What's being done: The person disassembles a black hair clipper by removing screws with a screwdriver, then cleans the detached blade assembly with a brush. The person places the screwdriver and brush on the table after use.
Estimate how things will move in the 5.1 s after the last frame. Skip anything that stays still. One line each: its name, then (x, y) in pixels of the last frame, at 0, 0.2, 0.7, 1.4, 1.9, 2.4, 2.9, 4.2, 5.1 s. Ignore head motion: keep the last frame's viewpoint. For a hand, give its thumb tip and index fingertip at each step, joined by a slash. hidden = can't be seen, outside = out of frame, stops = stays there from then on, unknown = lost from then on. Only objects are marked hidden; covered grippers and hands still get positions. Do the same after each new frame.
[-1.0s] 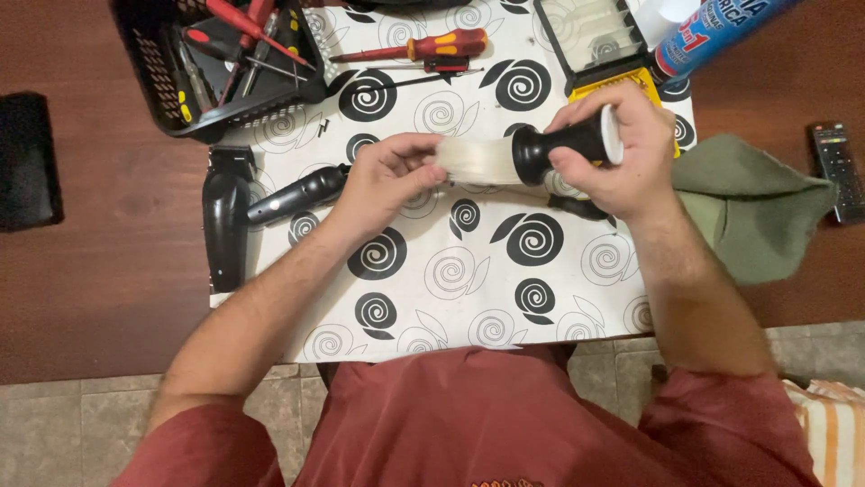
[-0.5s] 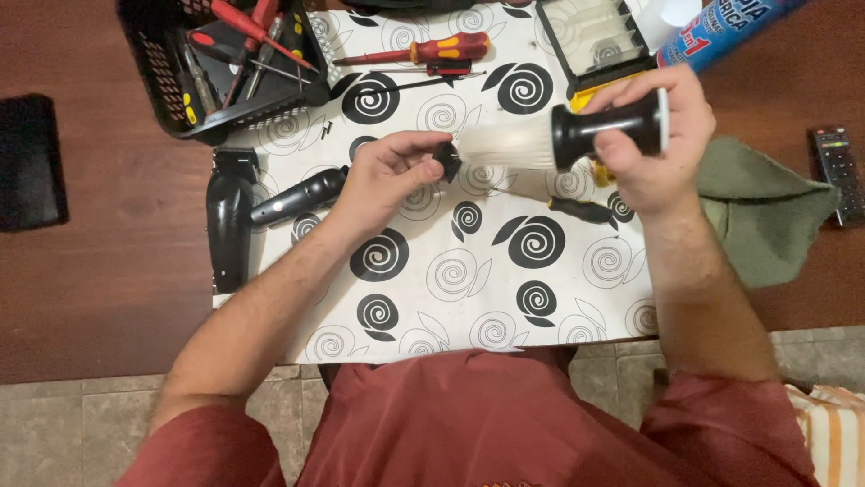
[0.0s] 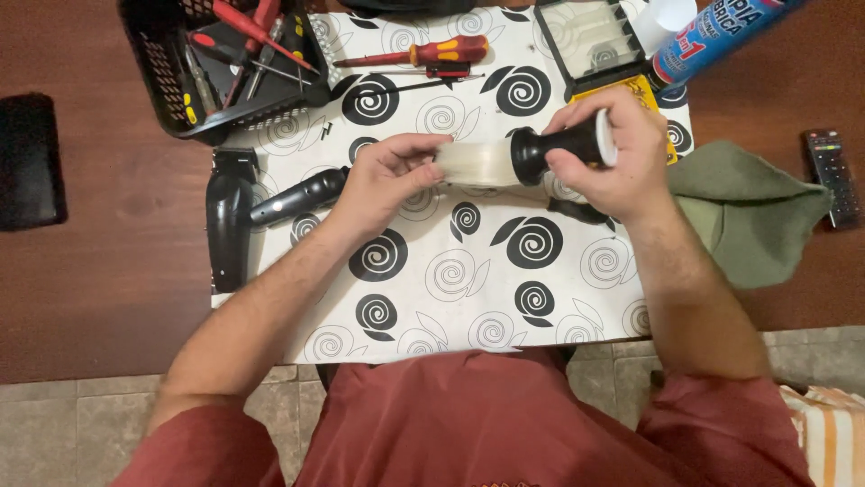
black-handled brush with white bristles: (527, 156) (567, 136) (528, 154) (556, 160) (633, 154) (618, 184) (600, 179) (622, 174) (611, 164)
small black clipper blade assembly: (448, 163) (449, 164) (454, 163) (462, 163) (509, 162) (513, 162) (505, 166) (499, 160) (498, 171)
left hand: (442, 172)/(446, 140) (445, 175)/(449, 140) (440, 180)/(443, 146) (460, 184)/(468, 146) (505, 174)/(518, 136) (510, 181)/(519, 139) (506, 185)/(516, 142) (490, 175)/(503, 134) (491, 182)/(507, 146)
right hand: (550, 150)/(574, 122) (603, 123)/(623, 96) (542, 145)/(573, 123) (581, 151)/(603, 121) (654, 154)/(693, 132) (646, 182)/(673, 166) (612, 181)/(652, 171) (599, 195)/(639, 148) (613, 176)/(639, 137)

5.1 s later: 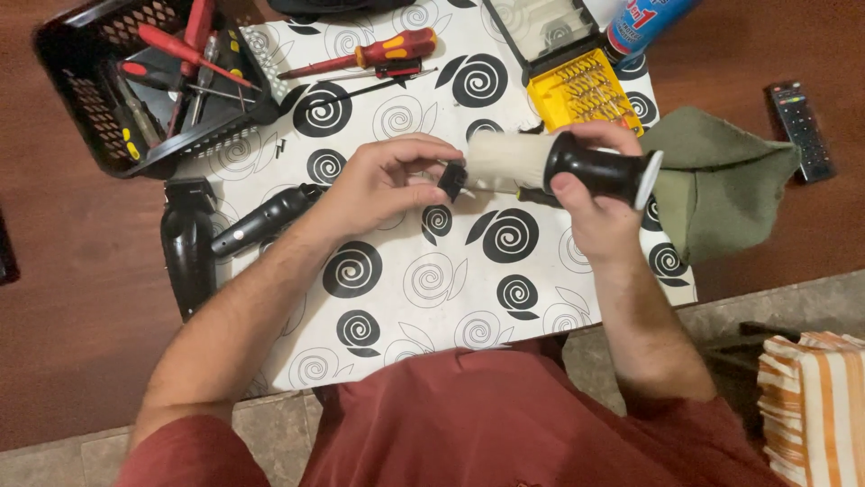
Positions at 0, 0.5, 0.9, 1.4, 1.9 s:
black-handled brush with white bristles: (560, 164) (553, 178) (519, 168) (413, 162) (413, 162)
small black clipper blade assembly: (451, 180) (440, 155) (427, 147) (360, 139) (359, 149)
left hand: (446, 193)/(458, 153) (431, 163)/(440, 134) (420, 138)/(437, 128) (409, 132)/(406, 126) (407, 136)/(402, 135)
right hand: (566, 173)/(588, 129) (545, 194)/(575, 131) (506, 197)/(539, 158) (486, 81)/(483, 47) outside

